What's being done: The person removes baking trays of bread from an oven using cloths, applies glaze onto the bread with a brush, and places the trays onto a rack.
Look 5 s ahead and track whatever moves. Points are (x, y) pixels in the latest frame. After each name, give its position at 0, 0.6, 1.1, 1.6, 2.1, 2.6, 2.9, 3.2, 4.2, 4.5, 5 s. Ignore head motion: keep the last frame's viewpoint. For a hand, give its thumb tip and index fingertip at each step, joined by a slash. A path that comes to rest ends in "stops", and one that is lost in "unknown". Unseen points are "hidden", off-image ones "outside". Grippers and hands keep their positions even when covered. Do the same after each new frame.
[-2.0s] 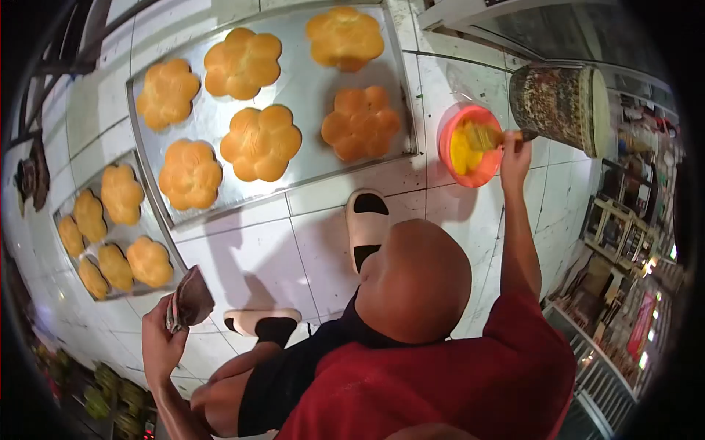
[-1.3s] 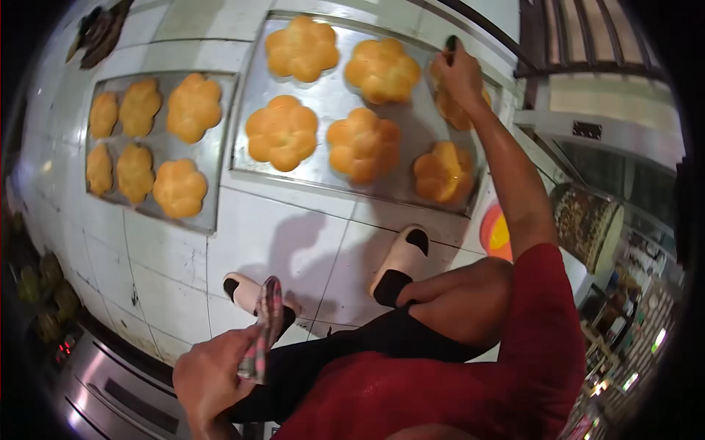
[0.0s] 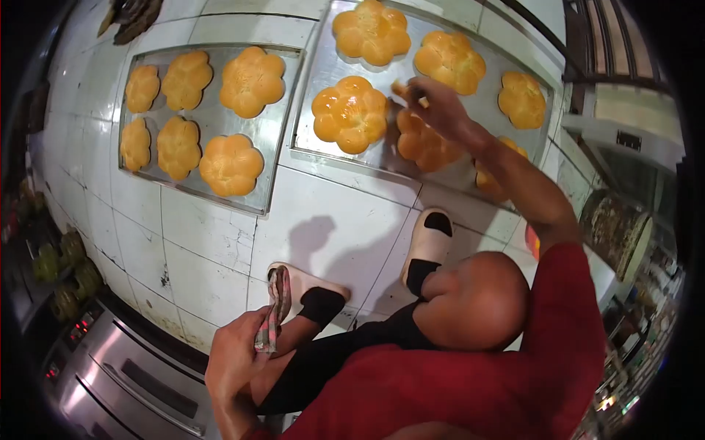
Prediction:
pastry brush: (405, 92) (442, 96) (475, 158) (458, 120) (533, 166) (516, 209) (534, 113) (533, 88) (573, 106) (469, 42) (492, 56)
folded checkered cloth: (274, 310) (273, 286) (291, 289) (288, 271) (303, 278) (304, 272) (298, 257) (284, 256) (265, 271) (273, 267) (261, 276)
left hand: (269, 340)/(269, 309) (262, 320)/(266, 289) (264, 320)/(269, 292) (264, 294)/(270, 271) (281, 293)/(291, 279) (287, 281)/(295, 271) (281, 267)/(289, 256) (267, 268)/(276, 255) (250, 294)/(256, 269) (257, 300)/(264, 270) (245, 303)/(250, 278)
right hand: (392, 122)/(392, 126) (433, 117)/(433, 117) (466, 179)/(468, 184) (444, 147)/(445, 149) (533, 171)/(529, 171) (527, 213)/(524, 208) (537, 114)/(536, 116) (539, 89)/(540, 85) (560, 92)/(558, 98) (472, 38)/(478, 39) (484, 63)/(482, 68)

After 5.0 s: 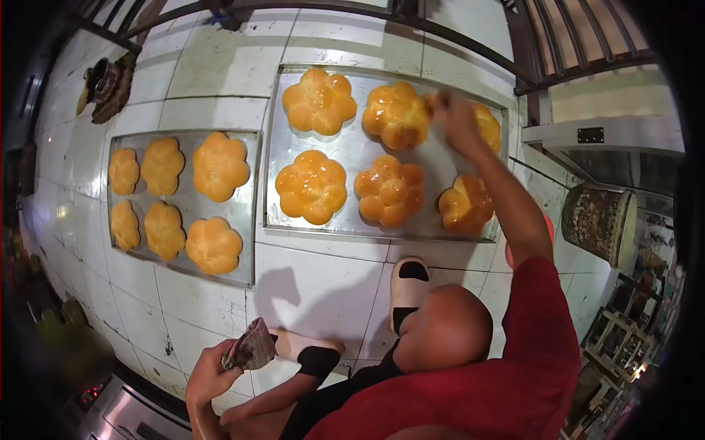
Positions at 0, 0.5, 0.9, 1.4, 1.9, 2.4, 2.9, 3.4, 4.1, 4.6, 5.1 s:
pastry brush: (430, 104) (396, 113) (329, 75) (304, 57) (322, 103) (364, 155) (540, 253) (543, 244) (353, 161) (128, 286) (166, 319)
folded checkered cloth: (251, 346) (245, 329) (238, 336) (235, 341) (236, 336) (247, 325) (198, 286) (220, 308) (170, 346) (184, 359) (184, 342)
metal baking tray with six flower-shaped breads: (178, 201) (178, 201) (178, 201) (178, 201) (178, 201) (178, 201) (178, 201) (178, 201) (158, 246) (147, 287) (147, 287)
left hand: (241, 370)/(242, 349) (233, 354)/(235, 331) (227, 362)/(229, 341) (224, 366)/(225, 346) (227, 362)/(226, 341) (233, 348)/(236, 328) (193, 295)/(195, 285) (216, 301)/(222, 310) (172, 356)/(169, 358) (177, 355)/(185, 354) (183, 335)/(179, 332)
right hand: (423, 115)/(422, 119) (398, 121)/(400, 115) (328, 87)/(331, 85) (294, 68)/(291, 65) (328, 88)/(329, 86) (371, 166)/(371, 159) (548, 248)/(553, 251) (551, 235)/(551, 239) (371, 145)/(375, 134) (113, 284)/(117, 272) (173, 319)/(169, 310)

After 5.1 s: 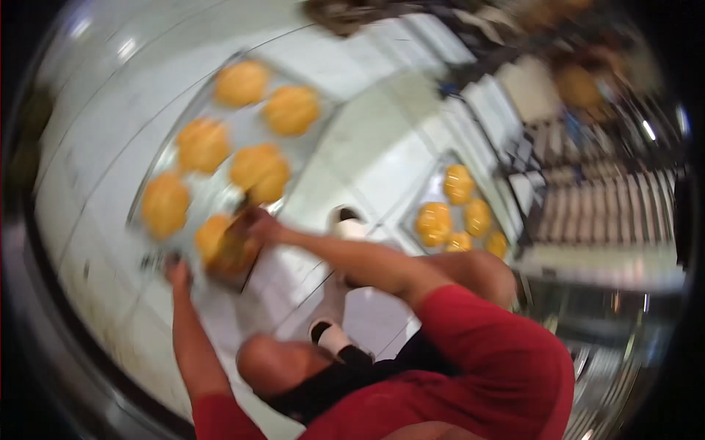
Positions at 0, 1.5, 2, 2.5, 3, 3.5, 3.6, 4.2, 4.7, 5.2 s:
pastry brush: (237, 225) (305, 123) (182, 174) (121, 196) (171, 232) (154, 179) (170, 135) (221, 188) (197, 126) (256, 76)
left hand: (184, 256)/(176, 250) (190, 269)/(179, 266) (191, 272)/(181, 270) (186, 270)/(177, 272) (191, 271)/(177, 268) stops
right hand: (254, 232)/(251, 220) (306, 118)/(310, 115) (185, 173)/(184, 167) (129, 207)/(130, 206) (171, 221)/(165, 219) (159, 184)/(159, 179) (166, 140)/(171, 132) (229, 183)/(226, 177) (202, 124)/(204, 119) (261, 72)/(262, 71)

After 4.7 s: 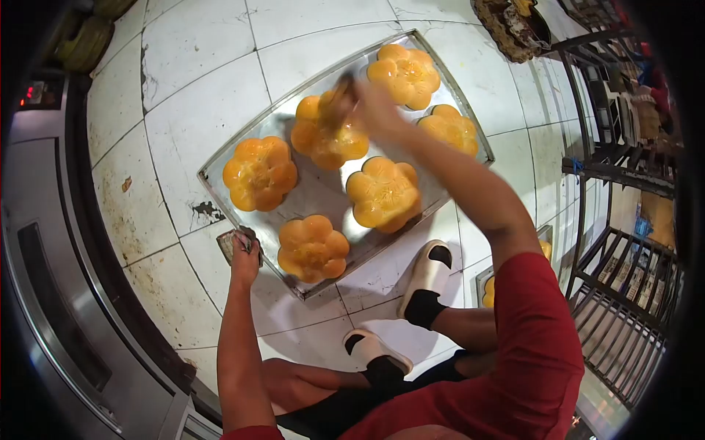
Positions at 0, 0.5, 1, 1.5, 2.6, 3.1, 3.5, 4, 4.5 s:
pastry brush: (339, 99) (430, 70) (489, 108) (456, 196) (373, 238) (428, 218) (321, 273) (263, 220) (329, 299)
left hand: (255, 242)/(243, 231) (255, 241)/(240, 228) (253, 242)/(243, 234) (254, 242)/(253, 244) (255, 241)/(247, 234) stops
right hand: (348, 102)/(351, 94) (438, 69)/(439, 68) (470, 114)/(475, 115) (467, 189)/(469, 181) (382, 226)/(373, 222) (431, 213)/(428, 208) (327, 273)/(319, 268) (278, 257)/(275, 252) (334, 287)/(329, 282)

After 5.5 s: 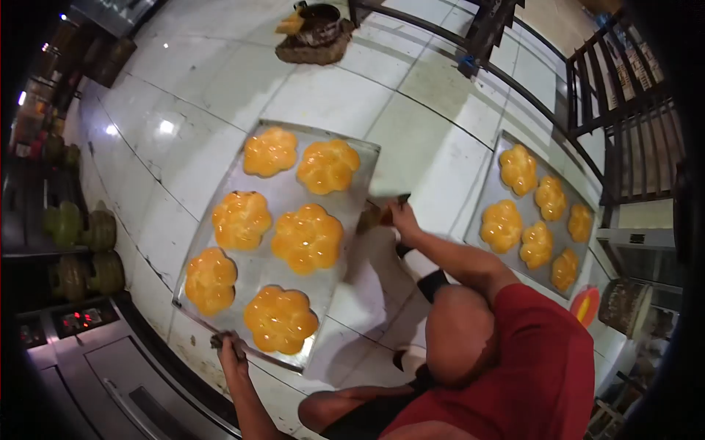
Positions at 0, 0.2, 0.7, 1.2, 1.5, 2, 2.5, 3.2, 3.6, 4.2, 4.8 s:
pastry brush: (382, 211) (385, 202) (468, 94) (468, 75) (468, 149) (509, 236) (565, 351) (525, 323) (537, 307) (600, 168) (510, 31)
folded checkered cloth: (227, 344) (215, 350) (228, 196) (294, 125) (361, 70) (420, 148) (441, 187) (487, 180) (503, 195) hidden (131, 5)
metal baking tray with six flower-shaped breads: (536, 218) (536, 218) (536, 218) (536, 218) (536, 218) (536, 218) (536, 218) (533, 221) (517, 211) (438, 51) (332, 22)
metal baking tray with six flower-shaped breads: (275, 236) (272, 229) (321, 107) (351, 78) (391, 40) outside stops
left hand: (231, 336)/(226, 332) (221, 342)/(217, 338) (239, 191)/(232, 200) (304, 120)/(299, 127) (368, 65)/(366, 67) (419, 139)/(420, 141) (449, 187)/(444, 188) (490, 184)/(484, 174) (507, 200)/(504, 201) unknown
right hand: (387, 199)/(386, 203) (388, 192)/(380, 197) (471, 90)/(461, 93) (471, 73)/(464, 75) (488, 147)/(482, 150) (527, 242)/(520, 244) (576, 357)/(573, 354) (536, 330)/(531, 328) (543, 306)/(537, 298) (609, 158)/(596, 160) (518, 27)/(510, 31)

